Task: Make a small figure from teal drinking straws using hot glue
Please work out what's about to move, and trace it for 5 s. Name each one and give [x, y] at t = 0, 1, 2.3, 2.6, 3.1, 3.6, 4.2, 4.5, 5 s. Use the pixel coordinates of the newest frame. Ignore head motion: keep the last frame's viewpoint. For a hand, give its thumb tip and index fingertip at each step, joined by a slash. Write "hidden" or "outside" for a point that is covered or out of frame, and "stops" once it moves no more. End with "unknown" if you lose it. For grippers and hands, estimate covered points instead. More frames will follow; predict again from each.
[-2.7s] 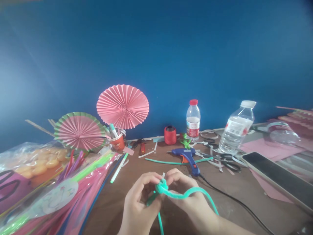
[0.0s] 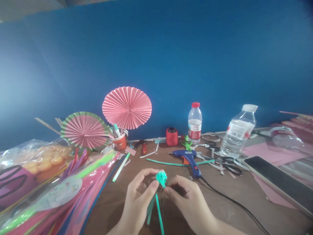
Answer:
teal pipe-cleaner figure with long strands: [161, 178] [162, 182] [160, 180] [162, 185] [164, 194] [164, 184] [164, 186] stops
left hand: [157, 181]/[158, 174] [161, 180]/[157, 181] [158, 177]/[158, 175] [161, 181]/[160, 179] [165, 185]/[167, 185] [164, 192]/[164, 183] stops
right hand: [165, 188]/[168, 195] [171, 185]/[165, 187] [168, 182]/[167, 185] [168, 187]/[168, 173] [167, 203]/[160, 187] [166, 187]/[164, 181] [167, 188]/[164, 182] [166, 189]/[165, 184] [168, 183]/[165, 183]

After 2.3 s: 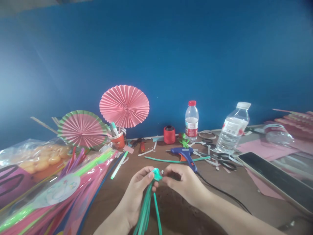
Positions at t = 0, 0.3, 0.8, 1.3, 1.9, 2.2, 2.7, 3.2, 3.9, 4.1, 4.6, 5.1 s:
teal pipe-cleaner figure with long strands: [156, 176] [159, 181] [160, 189] [161, 179] [161, 182] [161, 182] [162, 182] [162, 184] [160, 180] [157, 177] [159, 181] [161, 179]
left hand: [155, 173]/[155, 171] [157, 177]/[157, 175] [161, 180]/[163, 180] [161, 187]/[160, 179] [161, 187]/[159, 181] [164, 187]/[160, 181] [162, 188]/[161, 181] [161, 188]/[161, 182] [162, 184]/[159, 177] [157, 179]/[155, 173] [159, 181]/[157, 177] [163, 178]/[167, 173]
right hand: [164, 178]/[164, 181] [164, 182]/[164, 169] [163, 197]/[156, 182] [162, 182]/[161, 177] [163, 183]/[160, 178] [163, 184]/[161, 179] [164, 179]/[161, 178] [166, 180]/[166, 179] [169, 182]/[166, 178] [169, 182]/[166, 184] [172, 179]/[162, 182] [170, 181]/[160, 183]

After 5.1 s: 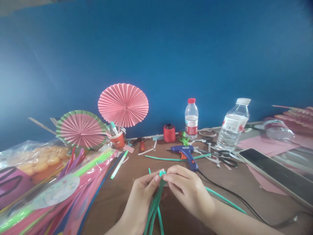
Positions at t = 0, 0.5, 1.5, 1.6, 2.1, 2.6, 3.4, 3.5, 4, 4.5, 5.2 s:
left hand: [164, 176]/[168, 171] [157, 173]/[157, 168] [160, 175]/[160, 175] [161, 177]/[161, 175] [162, 177]/[160, 176] [159, 177]/[158, 174] [161, 176]/[158, 175] [161, 175]/[159, 176] [164, 177]/[160, 177] [161, 177]/[160, 176] [159, 177]/[157, 180]
right hand: [171, 179]/[161, 181] [170, 179]/[164, 181] [172, 176]/[168, 179] [172, 175]/[169, 178] [173, 174]/[163, 177] [169, 177]/[166, 178] [168, 179]/[164, 178] [168, 180]/[163, 180] [168, 181]/[166, 182] [168, 184]/[166, 187] [166, 182]/[165, 177]

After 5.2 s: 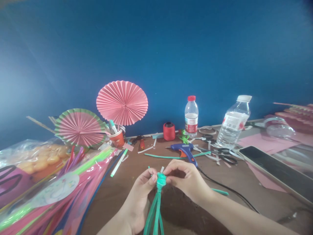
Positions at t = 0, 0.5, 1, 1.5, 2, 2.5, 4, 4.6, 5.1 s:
teal pipe-cleaner figure with long strands: [161, 180] [162, 176] [163, 176] [162, 179] [162, 179] [161, 177] [161, 179] [160, 187] [159, 180]
left hand: [159, 174]/[156, 178] [162, 173]/[163, 176] [165, 180]/[163, 169] [164, 182]/[163, 174] [167, 186]/[163, 175] [164, 183]/[162, 172] [160, 178]/[160, 173] [161, 182]/[163, 177] [158, 171]/[158, 179]
right hand: [165, 180]/[164, 175] [167, 178]/[161, 179] [169, 181]/[169, 185] [165, 186]/[165, 180] [166, 183]/[166, 180] [168, 180]/[167, 181] [171, 175]/[164, 180] [166, 192]/[165, 191] [163, 183]/[163, 183]

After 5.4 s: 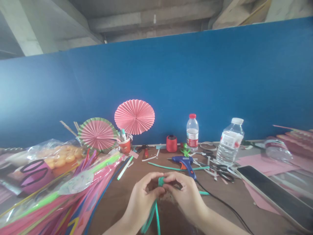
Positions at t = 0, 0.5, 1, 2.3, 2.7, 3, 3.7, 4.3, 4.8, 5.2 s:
left hand: [165, 189]/[164, 176] [161, 181]/[162, 175] [160, 181]/[161, 176] [161, 191]/[160, 183] [158, 192]/[157, 180] [159, 193]/[159, 184] [159, 180]/[159, 179] [164, 188]/[163, 180] [164, 195]/[165, 177] [162, 191]/[163, 180]
right hand: [165, 186]/[165, 185] [166, 183]/[161, 182] [167, 181]/[163, 183] [166, 188]/[164, 189] [165, 190]/[163, 183] [165, 191]/[163, 188] [166, 182]/[159, 181] [162, 195]/[160, 183] [165, 190]/[165, 181] [166, 184]/[163, 180]

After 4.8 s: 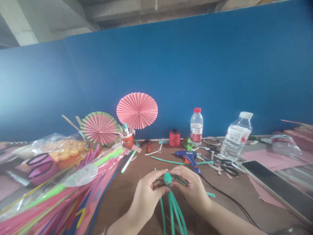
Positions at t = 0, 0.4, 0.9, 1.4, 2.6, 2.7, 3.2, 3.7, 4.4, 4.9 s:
teal pipe-cleaner figure with long strands: [167, 179] [165, 179] [167, 180] [167, 181] [165, 180] [165, 180] [165, 183] [167, 187] [160, 187] [151, 189]
left hand: [169, 189]/[169, 171] [167, 184]/[168, 174] [169, 190]/[170, 172] [169, 187]/[170, 176] [165, 181]/[166, 176] [165, 181]/[166, 175] [165, 182]/[165, 176] [163, 194]/[166, 187] [149, 196]/[163, 193] [142, 198]/[153, 199]
right hand: [170, 183]/[169, 175] [171, 178]/[168, 174] [169, 180]/[170, 175] [169, 182]/[169, 176] [173, 176]/[169, 177] [173, 176]/[170, 178] [175, 179]/[171, 181] [177, 183]/[173, 186] [192, 176]/[201, 168] [189, 161]/[193, 161]

